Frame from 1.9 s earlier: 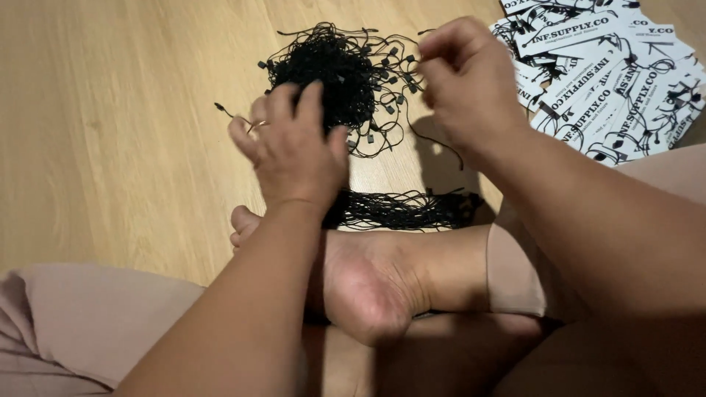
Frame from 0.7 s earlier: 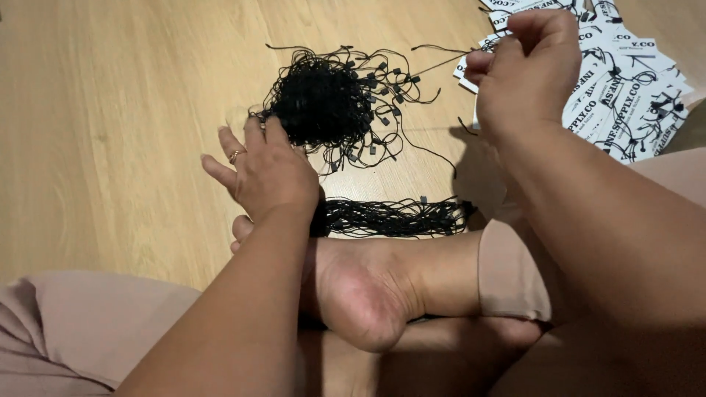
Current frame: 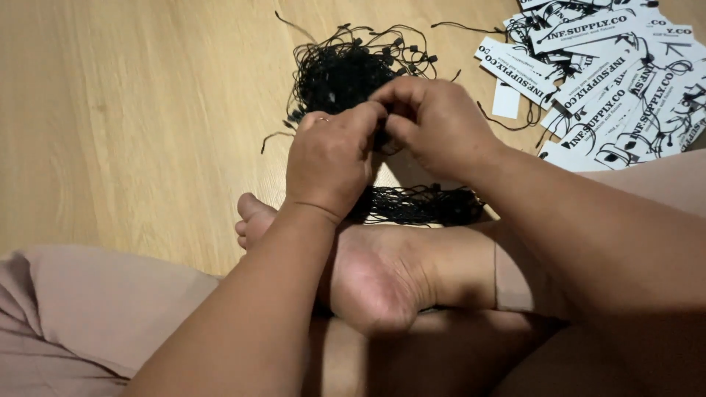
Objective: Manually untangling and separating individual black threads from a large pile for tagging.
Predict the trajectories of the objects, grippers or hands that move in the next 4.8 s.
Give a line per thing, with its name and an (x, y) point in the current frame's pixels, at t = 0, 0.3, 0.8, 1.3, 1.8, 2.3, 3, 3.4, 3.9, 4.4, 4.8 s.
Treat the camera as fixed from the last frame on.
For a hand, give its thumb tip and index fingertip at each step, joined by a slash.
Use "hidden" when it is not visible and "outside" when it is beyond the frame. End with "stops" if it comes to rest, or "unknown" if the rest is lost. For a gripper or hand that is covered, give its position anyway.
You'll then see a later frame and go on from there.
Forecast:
black tag thread: (381, 112) (406, 69) (367, 104) (371, 114) (374, 124) (420, 60) (402, 74) (393, 81) (366, 125) (399, 102) (398, 162)
left hand: (373, 133)/(382, 117) (367, 140)/(342, 90) (359, 125)/(360, 119) (318, 132)/(304, 136) (372, 125)/(367, 127) (333, 113)/(332, 117) (352, 115)/(353, 119) (344, 117)/(346, 112) (370, 126)/(362, 138) (304, 117)/(315, 117) (325, 162)/(328, 161)
right hand: (388, 112)/(372, 101) (422, 67)/(413, 59) (383, 96)/(369, 88) (451, 48)/(437, 29) (374, 130)/(357, 106) (447, 47)/(435, 48) (408, 86)/(396, 27) (411, 74)/(402, 80) (371, 123)/(369, 129) (469, 72)/(460, 85) (476, 159)/(469, 163)

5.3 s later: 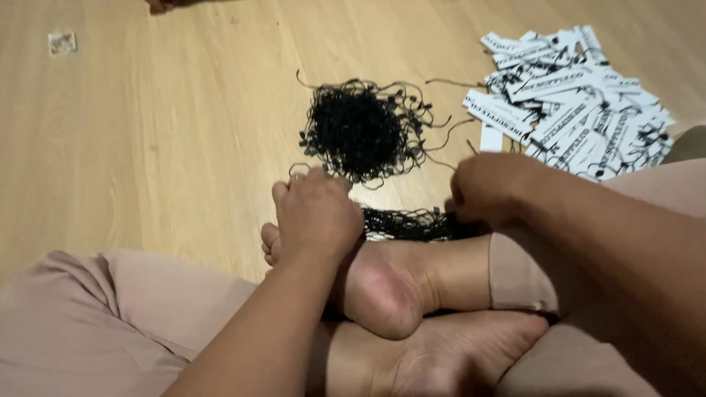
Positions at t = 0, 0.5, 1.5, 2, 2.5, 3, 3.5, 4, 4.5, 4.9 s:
black tag thread: hidden hidden hidden hidden hidden (403, 129) (377, 162) (380, 163) (375, 163) (398, 137)
left hand: (342, 197)/(345, 199) (370, 177)/(373, 154) (358, 160)/(359, 163) (339, 151)/(343, 148) (357, 153)/(353, 160) (302, 160)/(312, 168) (372, 165)/(369, 169) (378, 168)/(376, 173) (378, 169)/(373, 166) (356, 162)/(354, 176)
right hand: (459, 209)/(461, 209) (398, 179)/(381, 151) (402, 134)/(395, 119) (432, 107)/(416, 99) (390, 145)/(388, 144) (435, 111)/(428, 108) (384, 163)/(376, 160) (388, 161)/(380, 160) (382, 158)/(377, 159) (439, 115)/(433, 118)

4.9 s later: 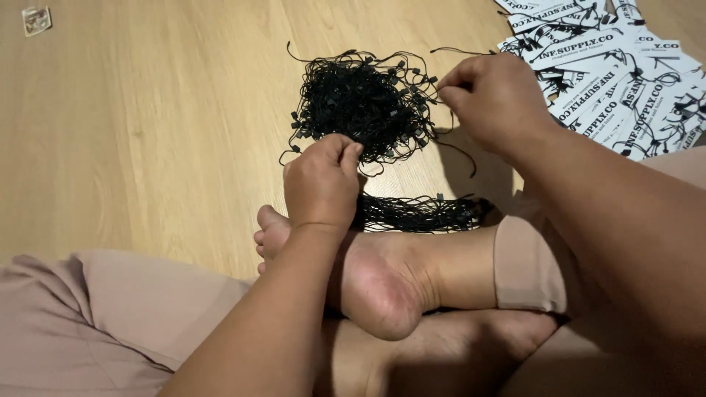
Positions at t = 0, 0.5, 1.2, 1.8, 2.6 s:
black tag thread: (402, 118) (396, 166) (395, 168) (396, 151) (390, 185)
left hand: (355, 146)/(354, 161) (315, 174)/(321, 185) (348, 174)/(344, 183) (416, 166)/(419, 158) (321, 185)/(335, 193)
right hand: (447, 92)/(441, 95) (468, 162)/(467, 160) (450, 176)/(440, 170) (389, 140)/(383, 133) (444, 192)/(441, 187)

